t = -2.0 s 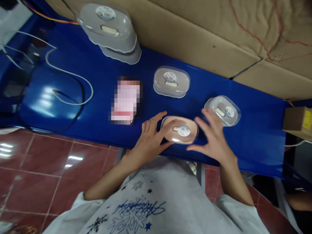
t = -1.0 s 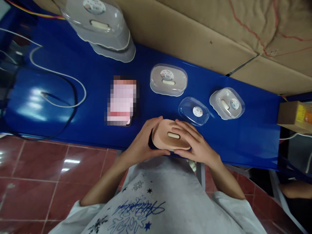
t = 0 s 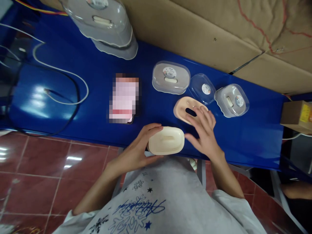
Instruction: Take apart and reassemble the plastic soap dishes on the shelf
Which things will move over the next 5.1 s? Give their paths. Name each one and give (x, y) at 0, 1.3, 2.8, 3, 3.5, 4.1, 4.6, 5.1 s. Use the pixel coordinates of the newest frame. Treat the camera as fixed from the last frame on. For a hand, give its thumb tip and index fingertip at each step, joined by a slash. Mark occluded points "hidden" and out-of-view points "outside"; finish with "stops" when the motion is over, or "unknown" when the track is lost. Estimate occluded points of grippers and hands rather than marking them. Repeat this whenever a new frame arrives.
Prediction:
clear soap dish lid with sticker: (202, 89) (202, 89) (178, 134) (178, 136) (177, 134) (176, 132) (190, 124) (208, 91)
peach slotted soap tray: (189, 110) (166, 124) (172, 135) (170, 137) (168, 133) (169, 130) (187, 123) (205, 92)
cream soap dish base: (166, 140) (168, 125) (174, 135) (172, 137) (170, 134) (172, 131) (189, 124) (205, 93)
clear soap dish lid with sticker: (171, 76) (171, 76) (171, 76) (171, 76) (171, 76) (171, 76) (171, 76) (172, 109)
gray slotted soap tray: (171, 79) (171, 79) (171, 79) (171, 79) (171, 79) (171, 79) (171, 79) (172, 111)
cream soap dish base: (171, 81) (171, 81) (171, 81) (171, 81) (171, 81) (171, 81) (171, 81) (171, 101)
left hand: (161, 156)/(163, 128) (157, 123)/(160, 110) (163, 119)/(176, 117) (165, 121)/(178, 117) (165, 119)/(179, 115) (168, 119)/(179, 114) (180, 121)/(175, 97) (165, 127)/(177, 118)
right hand: (182, 136)/(184, 116) (181, 140)/(177, 124) (180, 150)/(180, 139) (180, 151)/(181, 142) (182, 150)/(184, 140) (181, 147)/(183, 141) (189, 135)/(191, 120) (183, 136)/(184, 117)

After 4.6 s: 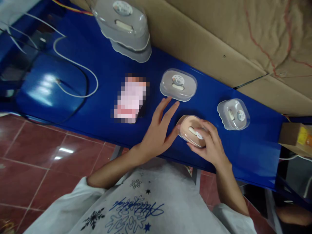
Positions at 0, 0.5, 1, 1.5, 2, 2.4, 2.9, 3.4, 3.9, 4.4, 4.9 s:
clear soap dish lid with sticker: (193, 131) (216, 97) stops
peach slotted soap tray: (191, 130) (214, 98) stops
cream soap dish base: (193, 131) (213, 99) stops
clear soap dish lid with sticker: (178, 83) (177, 114) (177, 141) (182, 110) (183, 92) (183, 92) (183, 92) (183, 92) (183, 92) (186, 108) (173, 133)
gray slotted soap tray: (178, 86) (176, 116) (176, 143) (172, 144) (173, 140) (183, 118) (185, 117) (168, 130) (163, 131) (167, 133) (170, 133)
cream soap dish base: (177, 87) (176, 107) (174, 126) (173, 144) (170, 147) (164, 146) (160, 139) (157, 137) (164, 131) (168, 133) (171, 133)
left hand: (184, 127)/(182, 103) (167, 131)/(180, 124) (172, 155)/(174, 132) (161, 156)/(171, 136) (165, 155)/(168, 126) (154, 157)/(160, 135) (161, 145)/(160, 122) (142, 128)/(158, 121) (152, 128)/(156, 114) (157, 125)/(162, 114) (155, 122)/(168, 112)
right hand: (189, 142)/(194, 127) (183, 142)/(187, 124) (178, 155)/(176, 138) (184, 123)/(186, 110) (177, 153)/(173, 135) (181, 131)/(179, 118) (161, 166)/(158, 145) (173, 147)/(168, 134) (186, 118)/(186, 99) (184, 123)/(189, 105) (175, 154)/(178, 134)

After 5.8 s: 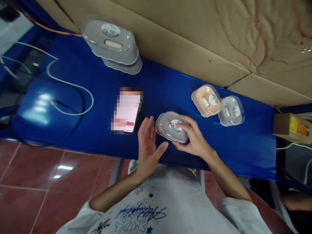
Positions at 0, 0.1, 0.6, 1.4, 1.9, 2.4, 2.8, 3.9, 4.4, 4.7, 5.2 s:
clear soap dish lid with sticker: (174, 126) (174, 115) (175, 96) stops
gray slotted soap tray: (172, 127) (172, 117) (174, 98) stops
cream soap dish base: (172, 127) (172, 121) (173, 99) stops
clear soap dish lid with sticker: (232, 110) (232, 110) (232, 115) (195, 120) (206, 109) (206, 109) (206, 109) (206, 109) (206, 109) (206, 109) (199, 122)
gray slotted soap tray: (230, 112) (230, 112) (229, 116) (183, 146) (181, 149) (191, 138) (196, 127) (179, 143) (178, 143) stops
cream soap dish base: (228, 112) (228, 112) (229, 116) (182, 146) (176, 150) (170, 154) (176, 148) (179, 143) stops
left hand: (168, 143)/(150, 119) (169, 148)/(160, 128) (176, 147)/(181, 141) (171, 160)/(172, 138) (173, 165)/(168, 133) (161, 167)/(164, 142) (165, 159)/(172, 141) (166, 138)/(172, 133) (166, 137)/(174, 129) (169, 138)/(173, 127) (168, 136)/(174, 132)
right hand: (174, 141)/(174, 125) (174, 129)/(172, 112) (221, 126)/(237, 114) (199, 133)/(198, 120) (183, 167)/(179, 148) (191, 151)/(188, 138) (179, 155)/(179, 138) (184, 156)/(177, 151) (185, 155)/(176, 151) (184, 158)/(181, 146) (193, 132)/(199, 114)

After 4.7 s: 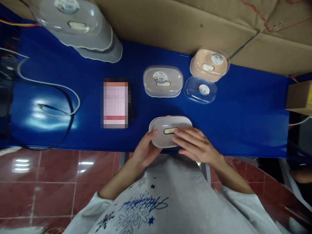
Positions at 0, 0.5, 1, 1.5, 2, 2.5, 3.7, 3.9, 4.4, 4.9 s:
clear soap dish lid with sticker: (163, 80) (163, 80) (163, 80) (163, 80) (163, 80) (173, 132) (174, 84) stops
gray slotted soap tray: (163, 83) (163, 83) (163, 83) (163, 83) (163, 83) (174, 134) (168, 114) (171, 110) (172, 108) (155, 128)
cream soap dish base: (164, 84) (164, 84) (164, 84) (164, 84) (164, 84) hidden (160, 144) (162, 146) (151, 136) (160, 129)
clear soap dish lid with sticker: (200, 90) (195, 106) (174, 129) (177, 133) (198, 113) (212, 99) stops
gray slotted soap tray: (170, 131) (172, 133) (171, 129) (173, 133) (195, 113) (210, 100) stops
cream soap dish base: (170, 131) (172, 133) (172, 128) (175, 132) (197, 113) (209, 101) stops
left hand: (161, 127)/(167, 115) (161, 125)/(170, 121) (158, 122)/(172, 119) (162, 128)/(177, 119) (175, 108)/(172, 82) (171, 148)/(173, 127) (159, 162)/(150, 130) (160, 167)/(150, 130) (144, 136)/(147, 122) (137, 134)/(157, 119)
right hand: (181, 147)/(174, 134) (190, 118)/(195, 97) (173, 146)/(170, 125) (176, 149)/(180, 131) (194, 124)/(199, 105) (178, 146)/(171, 125) (174, 129)/(168, 116) (169, 145)/(164, 120) (175, 132)/(167, 116) (165, 149)/(149, 142)

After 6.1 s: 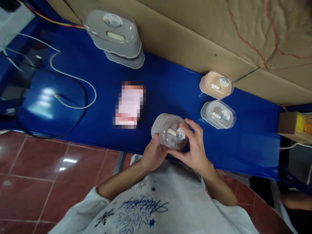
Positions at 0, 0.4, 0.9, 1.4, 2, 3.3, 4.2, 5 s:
clear soap dish lid with sticker: (174, 132) (175, 134) (175, 136) (177, 138) (173, 107) stops
gray slotted soap tray: (169, 131) (170, 133) (170, 135) (172, 136) (172, 109) stops
cream soap dish base: (172, 132) (173, 134) (173, 136) (176, 137) hidden (175, 108) stops
clear soap dish lid with sticker: (220, 114) (220, 114) (220, 114) (220, 114) (220, 114) (220, 114) (220, 114) (224, 109)
gray slotted soap tray: (217, 115) (217, 115) (217, 115) (217, 115) (217, 115) (188, 140) (204, 122) (207, 122)
cream soap dish base: (216, 116) (216, 116) (216, 116) (216, 116) (216, 116) (191, 140) (185, 140) (186, 140)
left hand: (156, 130)/(175, 128) (159, 137)/(175, 129) (163, 146)/(174, 131) (160, 143)/(186, 131) (166, 144)/(157, 124) (175, 136)/(188, 133) (170, 139)/(170, 127) (165, 146)/(168, 153)
right hand: (167, 149)/(179, 124) (168, 149)/(182, 127) (172, 153)/(184, 127) (168, 155)/(188, 134) (168, 122)/(171, 100) (187, 158)/(190, 130) (199, 133)/(203, 119) (228, 112)/(222, 104)

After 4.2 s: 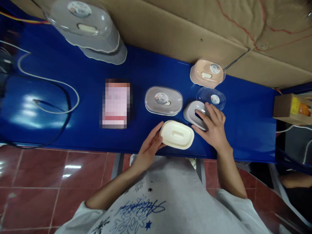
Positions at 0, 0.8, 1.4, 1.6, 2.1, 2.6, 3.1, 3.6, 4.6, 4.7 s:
clear soap dish lid with sticker: (212, 99) (214, 99) (216, 99) (216, 99) (216, 99) (216, 99) (216, 99) (207, 113) (187, 133) (190, 136)
gray slotted soap tray: (197, 115) (199, 114) (199, 114) (199, 114) (199, 113) (200, 117) (181, 136) (181, 134) (181, 132) (185, 135)
left hand: (162, 135)/(162, 123) (155, 144)/(160, 150) (154, 147)/(161, 142) (154, 139)/(158, 133) (166, 137)/(171, 129) (171, 133)/(180, 126) (172, 137)/(177, 129) (177, 136)/(180, 127) (178, 143)/(182, 127) (183, 145)/(190, 128)
right hand: (193, 127)/(196, 111) (219, 102)/(212, 94) (183, 142)/(183, 130) (174, 146)/(175, 133) (194, 129)/(195, 119) (196, 133)/(197, 122) (195, 136)/(194, 122) (200, 125)/(211, 107) (177, 151)/(198, 130) (181, 151)/(202, 129)

